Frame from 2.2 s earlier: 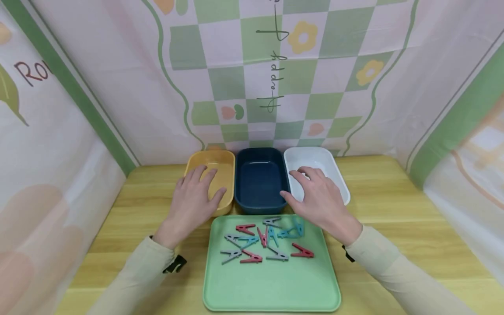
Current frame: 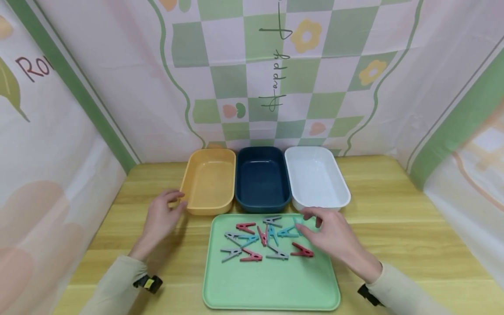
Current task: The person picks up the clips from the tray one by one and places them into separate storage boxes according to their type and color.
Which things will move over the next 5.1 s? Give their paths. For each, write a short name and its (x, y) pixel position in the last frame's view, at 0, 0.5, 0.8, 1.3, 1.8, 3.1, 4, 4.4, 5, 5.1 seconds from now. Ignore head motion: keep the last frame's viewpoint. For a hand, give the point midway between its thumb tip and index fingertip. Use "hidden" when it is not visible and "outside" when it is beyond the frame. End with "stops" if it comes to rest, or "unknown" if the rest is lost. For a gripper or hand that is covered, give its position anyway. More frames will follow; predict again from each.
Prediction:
red clothespin: (303, 251) (303, 251) (303, 251) (303, 251) (303, 251) (303, 251) (303, 246) (302, 238) (296, 228) (296, 226)
right hand: (308, 220) (314, 228) (314, 232) (314, 236) (315, 245) (315, 255) (316, 250) (315, 242) (310, 231) (309, 229)

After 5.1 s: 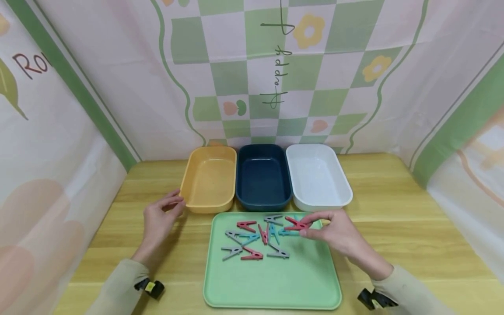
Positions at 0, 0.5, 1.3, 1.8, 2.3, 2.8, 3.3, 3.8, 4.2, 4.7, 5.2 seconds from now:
red clothespin: (297, 225) (287, 215) (269, 196) (255, 185) (242, 178) (232, 173) (220, 170) (213, 169) (208, 171) (204, 170) (202, 173)
right hand: (310, 228) (300, 218) (284, 199) (270, 188) (256, 181) (246, 176) (234, 173) (227, 171) (222, 173) (219, 171) (216, 174)

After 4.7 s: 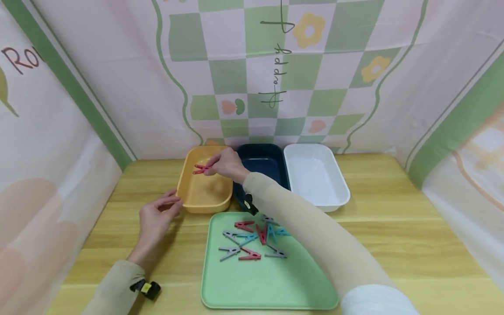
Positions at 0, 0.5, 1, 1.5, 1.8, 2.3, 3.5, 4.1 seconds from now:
red clothespin: (202, 169) (200, 172) (197, 175) (203, 187) stops
right hand: (217, 170) (213, 173) (211, 177) (213, 176) (216, 169) (227, 185) (293, 228) (301, 227)

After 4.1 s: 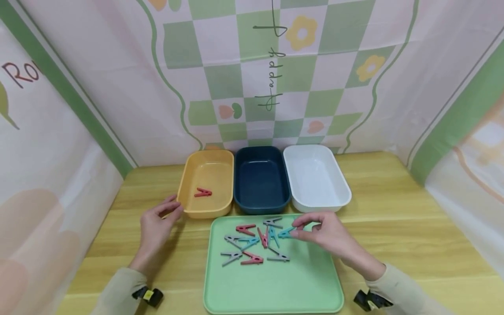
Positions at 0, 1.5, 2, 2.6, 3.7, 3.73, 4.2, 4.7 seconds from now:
gray clothespin: (280, 256) (280, 256) (280, 256) (280, 256) (279, 256) (279, 256) (280, 252) (280, 244)
right hand: (302, 229) (298, 245) (295, 251) (292, 257) (292, 260) (292, 259) (293, 255) (292, 246)

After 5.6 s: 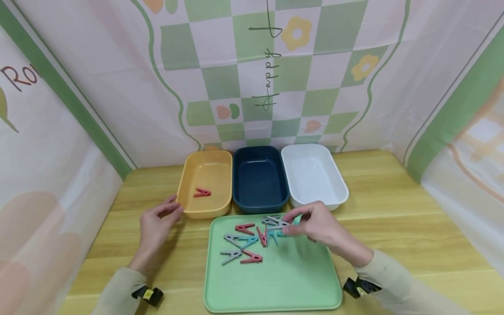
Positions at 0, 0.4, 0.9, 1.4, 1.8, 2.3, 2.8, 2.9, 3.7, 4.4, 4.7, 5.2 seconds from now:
gray clothespin: (278, 224) (277, 214) (276, 201) (274, 192) (269, 184) (260, 176) (254, 173) (253, 174) (249, 175) (251, 177) (250, 178) (253, 185)
right hand: (293, 227) (293, 217) (291, 203) (289, 194) (284, 186) (274, 177) (268, 174) (267, 174) (262, 175) (264, 178) stops

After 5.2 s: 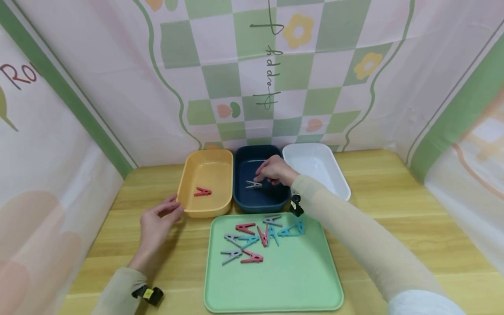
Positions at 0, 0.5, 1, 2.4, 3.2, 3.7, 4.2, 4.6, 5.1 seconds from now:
right hand: (266, 177) (269, 176) (274, 185) (294, 223) (299, 231) (304, 234) (299, 239) (297, 241) (304, 239)

